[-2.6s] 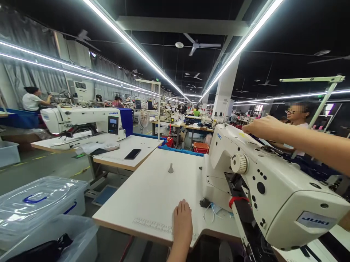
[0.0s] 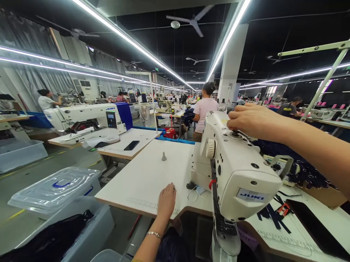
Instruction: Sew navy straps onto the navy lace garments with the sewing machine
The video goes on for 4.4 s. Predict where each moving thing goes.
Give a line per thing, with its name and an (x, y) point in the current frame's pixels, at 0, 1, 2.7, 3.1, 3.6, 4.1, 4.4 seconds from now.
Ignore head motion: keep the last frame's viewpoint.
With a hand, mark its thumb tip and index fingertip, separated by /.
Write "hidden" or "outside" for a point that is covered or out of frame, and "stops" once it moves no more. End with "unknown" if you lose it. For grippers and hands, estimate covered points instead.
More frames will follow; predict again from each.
small metal bobbin case: hidden (175, 213) outside outside outside outside outside
orange thread snips: (282, 210) (282, 210) (282, 210) (282, 210) (284, 208) (303, 210) (287, 250)
left hand: (178, 192)/(176, 185) (179, 212)/(178, 207) outside/(255, 261) outside outside outside outside/(261, 261)
right hand: (236, 127)/(237, 133) (313, 198)/(282, 196) unknown

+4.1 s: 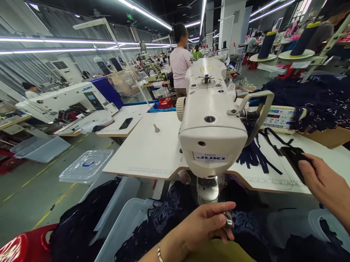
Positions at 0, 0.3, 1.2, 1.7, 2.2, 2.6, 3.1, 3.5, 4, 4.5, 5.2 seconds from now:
small metal bobbin case: (229, 221) (230, 219) (234, 228) (234, 228) (225, 217) (225, 218) (222, 219) (224, 221) (225, 223) (226, 223) (225, 229)
orange thread snips: (290, 156) (263, 190) (239, 215) (265, 195) (284, 180) stops
left hand: (227, 220)/(234, 206) (229, 217)/(234, 202) (233, 228)/(234, 202) (232, 229)/(235, 207) (225, 217)/(226, 201) (227, 221)/(226, 210) (216, 209)/(223, 216) (220, 212)/(225, 220) (222, 215)/(227, 220) (222, 218)/(228, 218) (224, 224)/(228, 215)
right hand: (295, 163)/(294, 155) (264, 190)/(260, 196) (243, 216)/(242, 216) (250, 192)/(254, 194) (237, 205)/(237, 211) (226, 208)/(227, 219) (225, 218)/(227, 235) (225, 222)/(227, 238) (226, 222)/(230, 237) (226, 222)/(230, 237) (227, 221)/(232, 231)

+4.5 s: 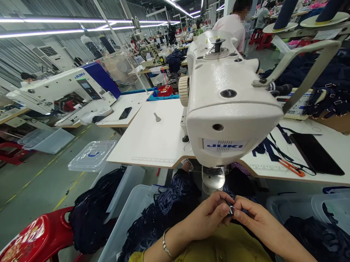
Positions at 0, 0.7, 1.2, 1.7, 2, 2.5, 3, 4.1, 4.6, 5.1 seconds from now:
small metal bobbin case: (231, 210) (231, 215) (218, 197) hidden hidden hidden hidden hidden hidden hidden
navy lace garment: (247, 213) (247, 213) (247, 213) (232, 207) (252, 212) (264, 214) (249, 214) (176, 211) (180, 204) (187, 205)
left hand: (228, 206)/(233, 205) (231, 212)/(233, 202) (217, 203)/(221, 197) (203, 177)/(208, 177) (201, 175)/(203, 176) (209, 172)/(205, 153) (203, 176)/(208, 176) (173, 193)/(173, 196) (146, 179)/(150, 182) (149, 179)/(152, 180)
right hand: (231, 209)/(235, 222) (233, 208)/(237, 217) (247, 192)/(243, 194) (226, 198)/(231, 201) (257, 199)/(247, 196) (276, 201)/(262, 190) (277, 198)/(266, 195) (193, 200)/(192, 196) (236, 211)/(235, 204) (244, 217)/(237, 200)

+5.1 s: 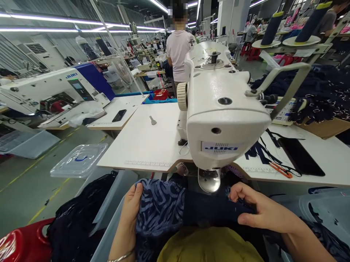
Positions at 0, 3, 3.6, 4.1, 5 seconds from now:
navy lace garment: (185, 208) (206, 212) (212, 202) (219, 193) (216, 194)
left hand: (144, 184)/(146, 185) (177, 185)/(190, 192) (206, 196)/(207, 202) (206, 194)/(212, 182) (206, 195)/(210, 180)

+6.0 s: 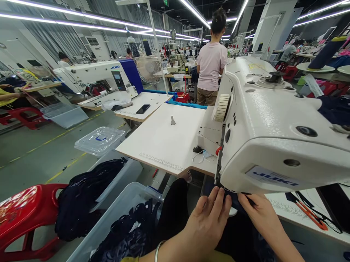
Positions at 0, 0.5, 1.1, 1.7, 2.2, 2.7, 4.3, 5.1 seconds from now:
navy lace garment: (238, 218) (239, 220) (237, 220) (244, 223) (250, 226) (236, 223) (234, 210) (241, 217)
left hand: (223, 215)/(229, 199) (224, 215)/(229, 198) (223, 214)/(225, 198) (227, 217)/(229, 200) (222, 215)/(217, 206) (193, 196)/(198, 194) (222, 215)/(228, 201) unknown
right hand: (238, 192)/(240, 206) (239, 192)/(242, 207) (239, 192)/(236, 191) (249, 210)/(245, 207) (282, 224)/(282, 223) (268, 219)/(266, 219) (236, 193)/(236, 189) unknown

